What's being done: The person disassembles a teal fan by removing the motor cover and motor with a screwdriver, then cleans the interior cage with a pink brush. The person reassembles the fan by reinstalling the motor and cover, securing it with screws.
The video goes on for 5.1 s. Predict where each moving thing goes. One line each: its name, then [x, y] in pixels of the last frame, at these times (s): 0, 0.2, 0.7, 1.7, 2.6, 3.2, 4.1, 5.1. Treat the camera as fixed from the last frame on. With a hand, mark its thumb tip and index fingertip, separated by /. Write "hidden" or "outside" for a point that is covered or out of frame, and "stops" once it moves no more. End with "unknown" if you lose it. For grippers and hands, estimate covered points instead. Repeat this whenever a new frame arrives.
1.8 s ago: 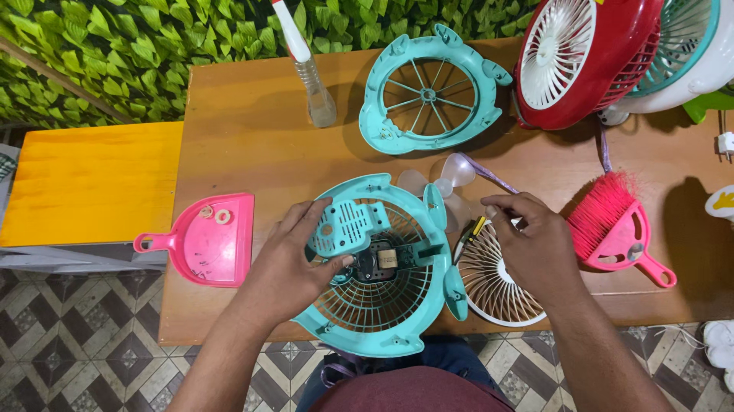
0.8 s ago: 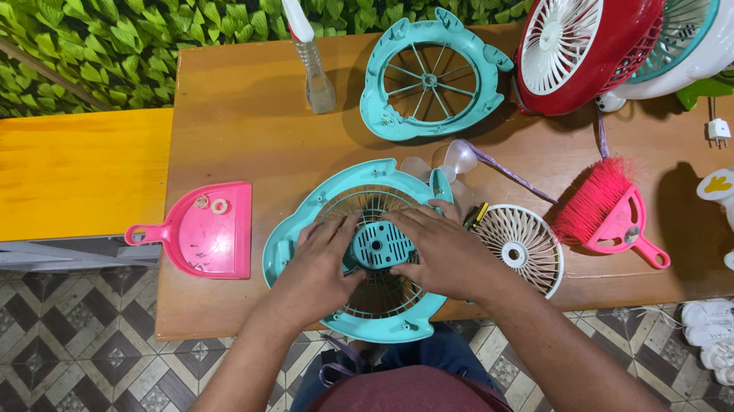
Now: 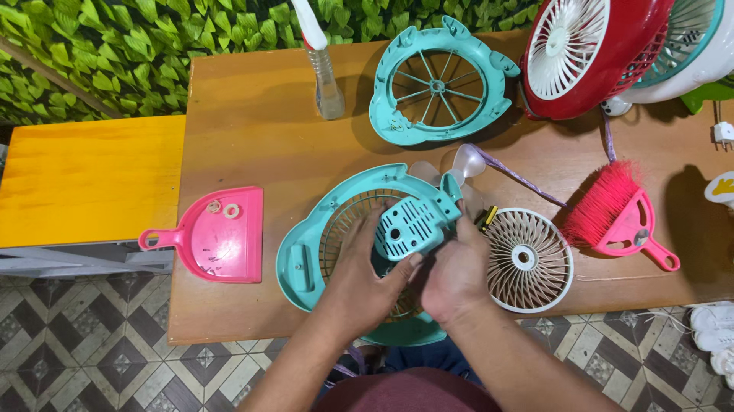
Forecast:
teal slotted motor cover: [411, 227] [406, 205] [328, 202] [365, 232] [378, 239] [387, 237] [385, 224] [376, 215]
left hand: [416, 260]/[381, 205] [393, 220]/[374, 185] [305, 200]/[363, 174] [341, 218]/[359, 209] [361, 229]/[379, 222] [379, 237]/[388, 231] [381, 220]/[395, 216] [340, 222]/[358, 227]
right hand: [463, 206]/[425, 196] [442, 185]/[399, 183] [323, 230]/[366, 167] [384, 227]/[383, 216] [394, 238]/[394, 226] [415, 246]/[401, 223] [403, 214]/[393, 199] [379, 248]/[375, 185]

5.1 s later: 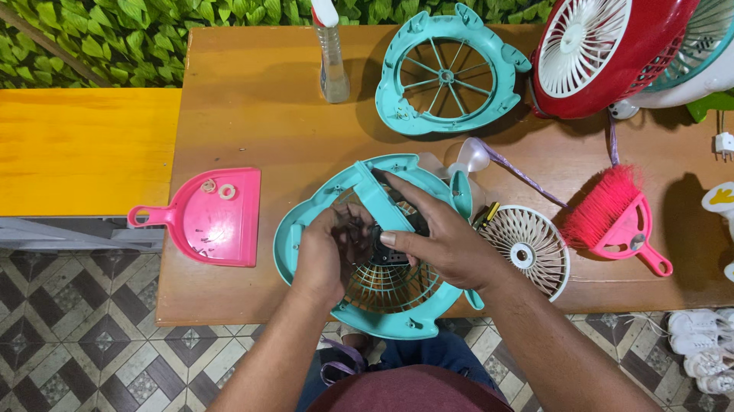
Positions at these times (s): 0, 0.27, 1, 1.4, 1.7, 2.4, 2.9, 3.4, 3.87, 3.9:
teal slotted motor cover: [383, 208] [385, 214] [401, 212] [393, 222] [404, 225] [439, 230] [438, 238] [401, 227] [399, 206] [404, 206]
left hand: [344, 213]/[363, 220] [353, 213]/[364, 226] [378, 242]/[387, 244] [375, 241]/[380, 239] [395, 248]/[392, 249] [440, 252]/[432, 245] [417, 236]/[426, 245] [375, 223]/[388, 235] [328, 213]/[342, 219] [315, 208]/[328, 214]
right hand: [386, 242]/[383, 178] [385, 255]/[390, 182] [394, 255]/[409, 201] [390, 249]/[397, 225] [402, 253]/[405, 243] [451, 254]/[452, 245] [443, 249]/[443, 241] [405, 233]/[405, 227] [385, 244]/[394, 206] [388, 242]/[396, 206]

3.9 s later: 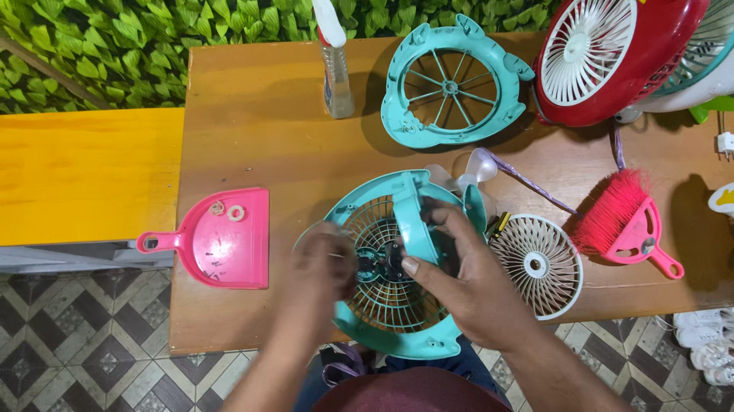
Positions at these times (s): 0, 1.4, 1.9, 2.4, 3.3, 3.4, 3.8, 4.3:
teal slotted motor cover: [417, 225] [463, 216] [468, 210] [467, 210] [513, 192] [523, 183] [496, 190] [505, 225]
left hand: [323, 228]/[336, 233] [232, 174]/[228, 165] [238, 167]/[234, 171] [235, 214]/[230, 216] [250, 236]/[246, 232] [275, 249]/[272, 243] [367, 263]/[360, 258] [357, 274]/[355, 251]
right hand: [404, 264]/[408, 224] [437, 250]/[456, 220] [439, 247]/[459, 216] [439, 249]/[459, 217] [486, 221]/[514, 187] [495, 212]/[522, 179] [493, 223]/[495, 182] [520, 203]/[527, 198]

